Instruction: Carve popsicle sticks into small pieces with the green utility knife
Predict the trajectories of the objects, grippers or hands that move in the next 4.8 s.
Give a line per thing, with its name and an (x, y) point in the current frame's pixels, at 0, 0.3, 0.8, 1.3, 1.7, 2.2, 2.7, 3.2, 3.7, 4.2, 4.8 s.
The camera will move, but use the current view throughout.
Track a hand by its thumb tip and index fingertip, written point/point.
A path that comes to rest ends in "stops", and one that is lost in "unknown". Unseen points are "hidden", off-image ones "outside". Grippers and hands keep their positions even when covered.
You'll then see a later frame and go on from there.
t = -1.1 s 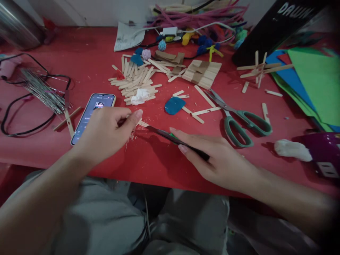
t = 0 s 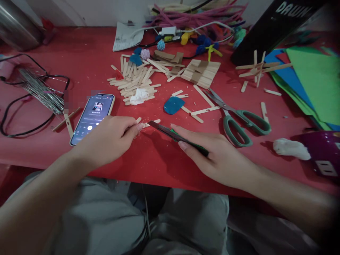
left hand: (142, 126)/(129, 140) (143, 128)/(131, 140) (141, 130)/(132, 142) (141, 131)/(131, 143) (142, 131)/(128, 143) (142, 131)/(129, 144) (141, 131)/(130, 145) (139, 128)/(129, 140) (140, 131)/(133, 143) (141, 132)/(132, 142) (143, 132)/(136, 145)

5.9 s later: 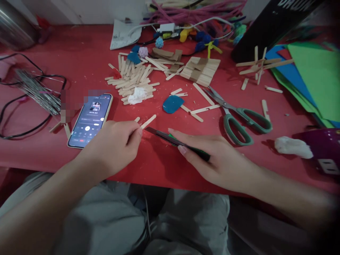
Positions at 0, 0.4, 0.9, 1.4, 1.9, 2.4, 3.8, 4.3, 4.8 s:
green utility knife: (178, 143) (178, 143) (179, 141) (178, 142) (180, 140) (179, 140) (204, 141) stops
notched popsicle stick: (144, 125) (145, 125) (145, 126) (143, 119) (146, 125) (142, 114) (151, 127) (139, 124) (139, 132)
left hand: (140, 132)/(133, 146) (139, 131)/(130, 144) (138, 132)/(127, 145) (137, 126)/(128, 141) (140, 130)/(127, 143) (135, 123)/(126, 138) (136, 135)/(131, 149) (134, 130)/(125, 140) (134, 137)/(130, 145)
right hand: (183, 149)/(167, 131) (183, 149)/(167, 130) (183, 147)/(167, 130) (183, 148)/(167, 130) (183, 146)/(168, 128) (183, 146)/(167, 128) (176, 137)/(166, 113) (141, 126)/(151, 128) (141, 136)/(144, 137)

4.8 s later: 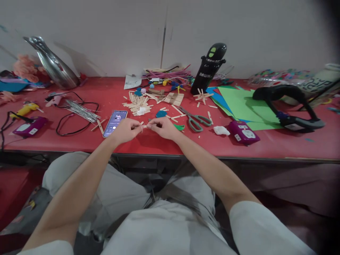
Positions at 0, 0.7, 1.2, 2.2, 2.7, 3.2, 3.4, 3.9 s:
notched popsicle stick: (146, 126) (147, 123) (149, 123) (147, 119) (146, 122) (147, 121) (144, 122) (143, 123)
left hand: (143, 128)/(140, 135) (142, 125)/(138, 134) (146, 127)/(140, 136) (143, 124)/(141, 128) (142, 125)/(141, 128) (141, 120)/(139, 126) (141, 118)/(135, 125) (140, 119)/(136, 127)
right hand: (147, 126)/(147, 130) (145, 125)/(146, 125) (146, 126)/(146, 125) (148, 122)/(148, 121) (147, 123)/(148, 125) (146, 123)/(149, 125) (145, 125)/(147, 128) (145, 124)/(147, 128)

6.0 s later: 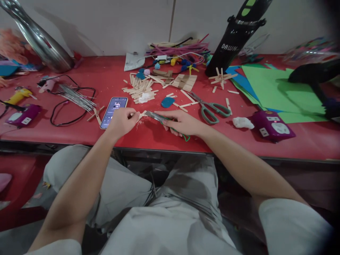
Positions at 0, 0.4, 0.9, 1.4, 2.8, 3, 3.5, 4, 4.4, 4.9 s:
left hand: (140, 114)/(131, 123) (140, 114)/(131, 123) (140, 114)/(132, 123) (139, 114)/(131, 122) (139, 114)/(131, 122) (139, 112)/(129, 121) (135, 105)/(123, 114) (139, 107)/(128, 113) (141, 103)/(131, 114) (138, 103)/(130, 115)

